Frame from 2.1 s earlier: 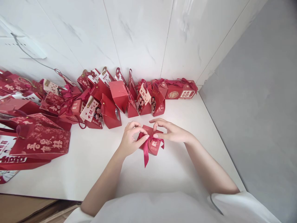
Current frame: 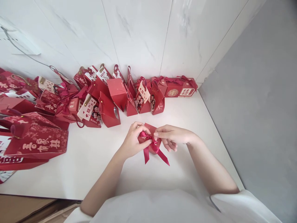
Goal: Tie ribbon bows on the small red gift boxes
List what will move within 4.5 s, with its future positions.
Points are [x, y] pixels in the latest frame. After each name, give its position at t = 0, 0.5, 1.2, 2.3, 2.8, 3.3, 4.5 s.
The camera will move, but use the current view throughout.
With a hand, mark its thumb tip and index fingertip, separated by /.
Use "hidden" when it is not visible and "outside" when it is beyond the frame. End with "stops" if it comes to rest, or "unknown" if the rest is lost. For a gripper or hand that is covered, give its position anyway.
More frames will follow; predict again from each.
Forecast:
left hand: [150, 140]/[150, 135] [151, 139]/[150, 135] [151, 140]/[150, 135] [150, 135]/[150, 138] [148, 139]/[151, 138] [148, 139]/[150, 138] [149, 134]/[149, 134]
right hand: [153, 134]/[158, 142] [155, 134]/[153, 141] [155, 134]/[158, 137] [157, 132]/[160, 137] [157, 145]/[154, 145] [157, 142]/[157, 138] [157, 128]/[155, 129]

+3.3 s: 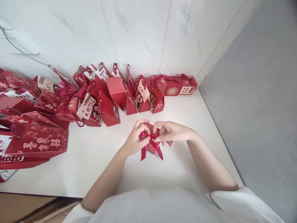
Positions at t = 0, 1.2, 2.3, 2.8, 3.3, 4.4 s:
left hand: [148, 138]/[149, 136] [148, 133]/[148, 133] [148, 132]/[147, 132] [148, 132]/[148, 131] [148, 131]/[148, 132] [139, 130]/[137, 131]
right hand: [156, 141]/[156, 136] [156, 127]/[154, 128] [156, 127]/[152, 129] [155, 126]/[151, 128] [156, 126]/[154, 130] [155, 125]/[153, 125]

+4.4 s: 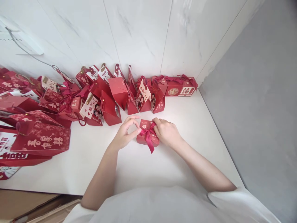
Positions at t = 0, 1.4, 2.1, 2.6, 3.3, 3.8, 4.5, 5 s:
left hand: [140, 129]/[139, 130] [142, 126]/[138, 134] [141, 122]/[139, 131] [144, 123]/[138, 131] [147, 125]/[142, 129] [149, 127]/[146, 126] [139, 121]/[142, 126] [140, 121]/[141, 125]
right hand: [156, 125]/[154, 124] [154, 126]/[153, 119] [154, 124]/[153, 118] [155, 124]/[155, 118] [153, 123]/[153, 117] [155, 124]/[152, 122] [155, 127]/[151, 116] [155, 118]/[152, 124]

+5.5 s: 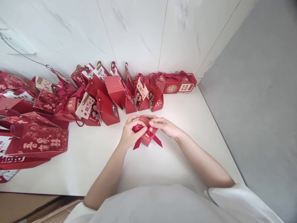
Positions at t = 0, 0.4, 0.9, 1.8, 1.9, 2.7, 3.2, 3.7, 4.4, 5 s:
left hand: [146, 128]/[146, 127] [145, 132]/[145, 131] [145, 131]/[144, 130] [137, 125]/[136, 133] [137, 125]/[136, 133] [139, 129]/[140, 136] [136, 127]/[131, 136] [140, 130]/[139, 135] [146, 131]/[144, 133] [144, 135]/[144, 134]
right hand: [150, 123]/[149, 130] [149, 125]/[152, 131] [150, 123]/[150, 129] [153, 128]/[150, 133] [153, 126]/[151, 133] [149, 128]/[151, 136] [150, 128]/[151, 134] [149, 127]/[147, 133] [149, 126]/[149, 132] [149, 123]/[153, 132]

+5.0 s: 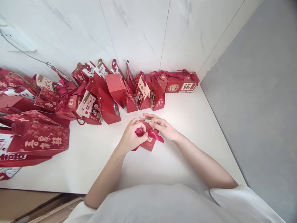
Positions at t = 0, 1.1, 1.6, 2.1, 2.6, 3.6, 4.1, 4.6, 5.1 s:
left hand: [145, 134]/[145, 133] [142, 126]/[142, 129] [144, 133]/[145, 132] [144, 132]/[144, 133] [145, 134]/[145, 133] [151, 138]/[146, 134] [151, 138]/[149, 135] [152, 139]/[150, 137] [143, 135]/[141, 132]
right hand: [150, 122]/[155, 131] [152, 118]/[152, 128] [156, 124]/[160, 131] [152, 134]/[152, 137] [152, 138]/[151, 140] [166, 147]/[162, 143] [155, 137]/[157, 141] [155, 132]/[159, 135] [155, 132]/[158, 135]

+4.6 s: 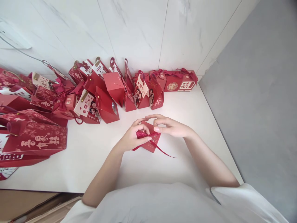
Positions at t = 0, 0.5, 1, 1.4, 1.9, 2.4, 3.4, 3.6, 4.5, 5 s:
left hand: [151, 138]/[149, 136] [141, 133]/[140, 131] [140, 128]/[134, 136] [137, 124]/[136, 124] [144, 128]/[146, 126] [150, 134]/[148, 133] [148, 135]/[149, 134] [150, 135]/[152, 128] [145, 128]/[146, 129] [147, 131]/[144, 136]
right hand: [154, 131]/[157, 134] [153, 131]/[156, 134] [153, 128]/[160, 133] [155, 125]/[159, 130] [154, 130]/[156, 133] [153, 124]/[159, 130] [153, 123]/[156, 129] [156, 117]/[156, 126] [161, 131]/[163, 131] [162, 132]/[164, 132]

